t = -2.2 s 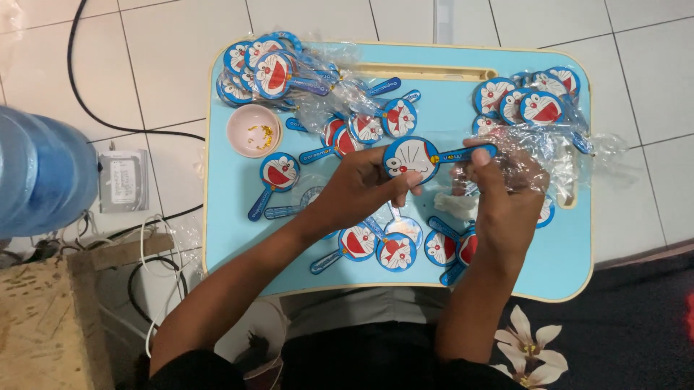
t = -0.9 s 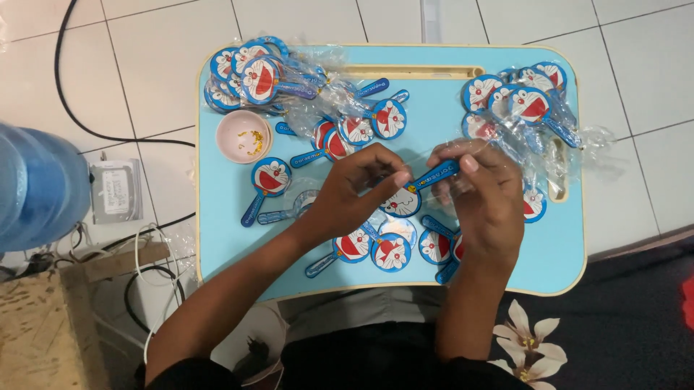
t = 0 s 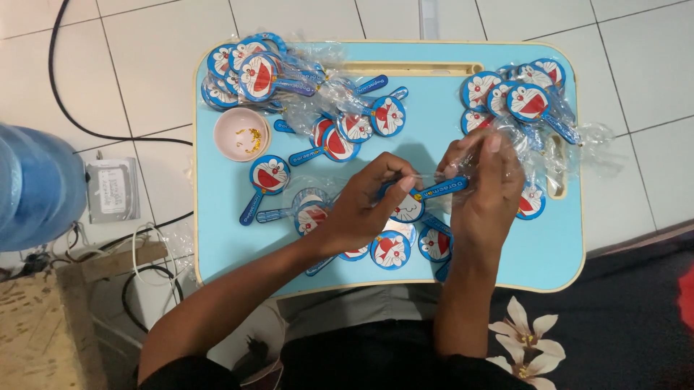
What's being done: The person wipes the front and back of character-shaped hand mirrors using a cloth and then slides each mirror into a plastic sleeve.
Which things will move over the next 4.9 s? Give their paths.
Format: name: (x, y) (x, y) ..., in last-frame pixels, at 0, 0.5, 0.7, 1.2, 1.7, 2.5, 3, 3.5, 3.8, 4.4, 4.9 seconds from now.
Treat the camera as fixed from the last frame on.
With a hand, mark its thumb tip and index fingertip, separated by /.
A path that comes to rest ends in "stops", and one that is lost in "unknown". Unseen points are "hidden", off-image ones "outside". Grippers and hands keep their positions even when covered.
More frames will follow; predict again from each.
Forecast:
blue Doraemon hand mirror: (419, 198) (408, 184) (399, 199) (386, 197) (391, 191) (385, 189) stops
clear plastic sleeve: (461, 173) (441, 168) (427, 177) (408, 179) (436, 182) (434, 184) (433, 184) (435, 184) (436, 183) (429, 185) (404, 188)
left hand: (406, 179)/(416, 183) (396, 168)/(407, 164) (398, 171)/(408, 161) (395, 166)/(406, 160) (407, 187)/(412, 185) (406, 179)/(407, 183) (401, 172)/(414, 175) (406, 178)/(411, 182) (408, 179)/(412, 184) (401, 188)/(408, 177) (395, 194)/(398, 181)
right hand: (502, 141)/(463, 153) (439, 154)/(436, 151) (422, 165)/(427, 157) (415, 173)/(414, 171) (421, 171)/(412, 165) (420, 173)/(413, 175) (417, 170)/(414, 166) (419, 175)/(413, 167) (421, 170)/(417, 161) (417, 181)/(415, 176) (418, 186)/(407, 181)

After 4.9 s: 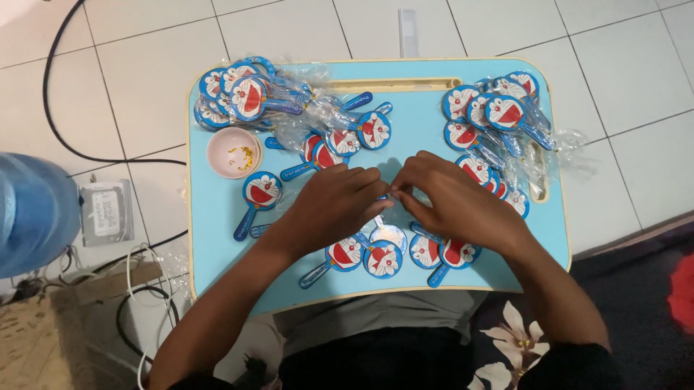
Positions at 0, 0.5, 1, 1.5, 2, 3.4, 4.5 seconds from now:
left hand: (384, 203)/(386, 191) (384, 200)/(384, 189) (385, 204)/(386, 189) (382, 201)/(383, 188) (384, 206)/(384, 192) (377, 191)/(387, 185) (380, 197)/(385, 200)
right hand: (405, 194)/(394, 191) (400, 192)/(393, 196) (404, 192)/(387, 192) (402, 192)/(388, 189) (399, 211)/(393, 200) (400, 185)/(401, 192) (405, 190)/(401, 200)

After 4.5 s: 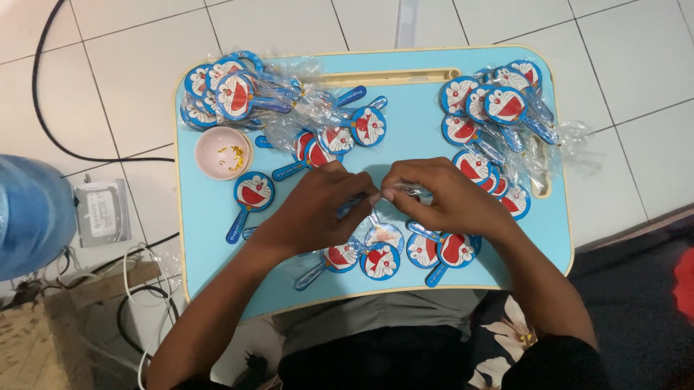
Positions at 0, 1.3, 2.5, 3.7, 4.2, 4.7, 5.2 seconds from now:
blue Doraemon hand mirror: (351, 204) (351, 220) (355, 204) (336, 192) hidden hidden hidden
clear plastic sleeve: (390, 195) (374, 218) (388, 202) (375, 173) hidden hidden hidden
left hand: (368, 198)/(373, 201) (369, 226)/(372, 207) (370, 200)/(378, 193) (356, 184)/(355, 187) (366, 199)/(360, 205) (372, 205)/(364, 208) (374, 213)/(365, 215)
right hand: (393, 190)/(390, 200) (382, 214)/(378, 208) (393, 198)/(385, 196) (440, 133)/(441, 123) (221, 143)/(223, 147) (206, 144)/(216, 150) (217, 151)/(197, 142)

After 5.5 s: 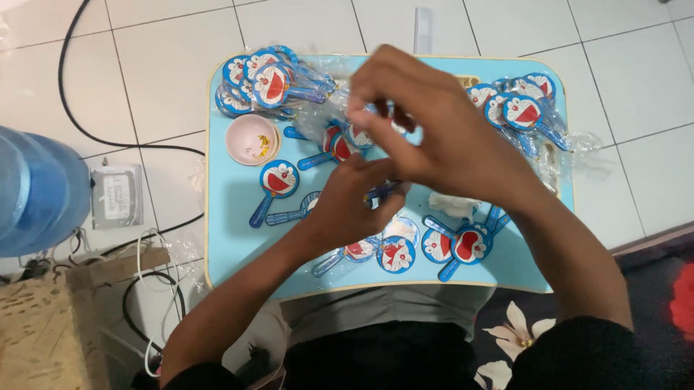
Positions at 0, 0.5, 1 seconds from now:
left hand: (400, 192)/(407, 181) (409, 177)/(417, 182) (403, 167)/(414, 172)
right hand: (358, 120)/(361, 118) (467, 128)/(461, 133) (456, 148)/(450, 149)

